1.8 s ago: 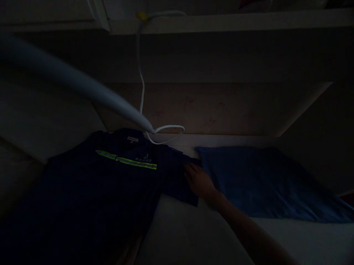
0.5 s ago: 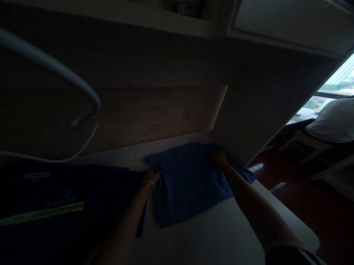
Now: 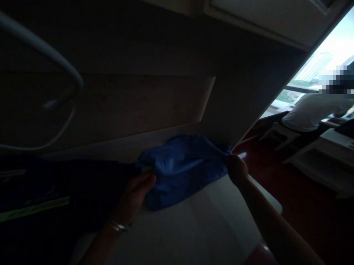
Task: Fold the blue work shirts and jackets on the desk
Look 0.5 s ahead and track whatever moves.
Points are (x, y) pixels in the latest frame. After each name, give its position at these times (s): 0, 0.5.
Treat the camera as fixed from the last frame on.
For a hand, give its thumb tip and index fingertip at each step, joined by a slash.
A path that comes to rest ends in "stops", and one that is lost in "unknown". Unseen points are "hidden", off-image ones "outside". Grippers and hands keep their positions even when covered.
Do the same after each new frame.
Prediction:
medium blue work shirt with thin yellow stripe: (185, 169) (211, 214)
left hand: (154, 175)/(158, 178) (188, 215)/(189, 207)
right hand: (222, 159)/(224, 157) (267, 185)/(266, 187)

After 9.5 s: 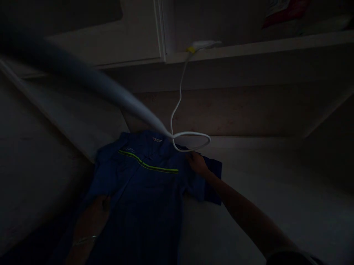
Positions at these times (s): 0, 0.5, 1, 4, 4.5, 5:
medium blue work shirt with thin yellow stripe: (141, 202) (163, 200) (264, 209) (240, 230) (236, 220) (237, 212)
right hand: (187, 155)/(187, 155) (216, 138)/(217, 137) unknown

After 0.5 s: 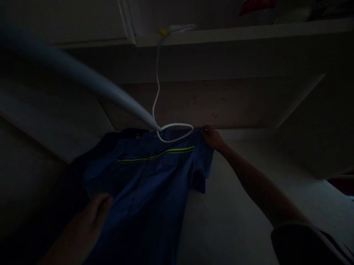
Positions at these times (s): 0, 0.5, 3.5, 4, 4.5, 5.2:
medium blue work shirt with thin yellow stripe: (147, 195) (239, 193) (221, 213) (217, 205) (218, 198) (224, 199)
left hand: (101, 200)/(101, 198) (209, 180)/(207, 178) (179, 264)/(197, 260) (161, 158)/(154, 154) (149, 150)/(150, 152) (193, 152)/(190, 149)

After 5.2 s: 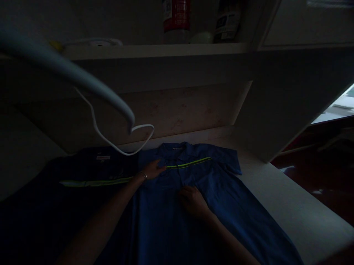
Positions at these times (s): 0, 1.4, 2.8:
medium blue work shirt with thin yellow stripe: (194, 206) hidden (184, 199)
left hand: (161, 163)/(159, 160) (158, 171)/(157, 164) (158, 170)/(157, 163)

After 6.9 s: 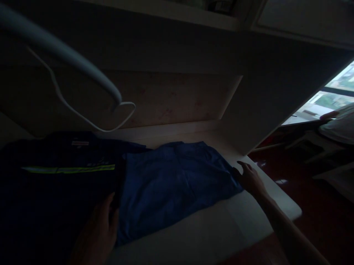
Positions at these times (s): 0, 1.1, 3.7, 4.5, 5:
medium blue work shirt with thin yellow stripe: (174, 184) (173, 184) (200, 160) (205, 157) (205, 157)
left hand: (122, 209)/(119, 195) (147, 156)/(145, 153) (165, 182)/(163, 174) (182, 210)/(180, 189) (111, 256)/(121, 226)
right hand: (231, 168)/(233, 162) (194, 145)/(193, 143) (221, 131)/(223, 130) (217, 149)/(218, 145) (173, 183)/(169, 179)

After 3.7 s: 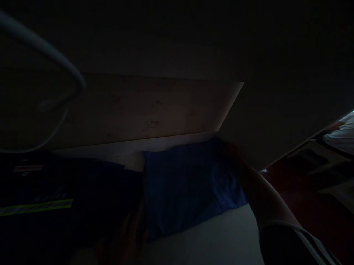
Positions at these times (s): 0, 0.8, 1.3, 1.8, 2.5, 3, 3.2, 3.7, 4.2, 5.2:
dark navy work shirt with reflective stripe: (50, 217) (50, 217) (50, 217) outside hidden outside outside outside outside hidden
left hand: (139, 229)/(139, 212) outside/(161, 239) outside outside unknown
right hand: (218, 146)/(220, 145) (213, 171)/(214, 164) (151, 229)/(147, 218) (109, 185)/(120, 177) (114, 184)/(116, 174) (86, 198)/(102, 181) (87, 188)/(98, 174) (73, 184)/(75, 176) (59, 195)/(71, 181) outside

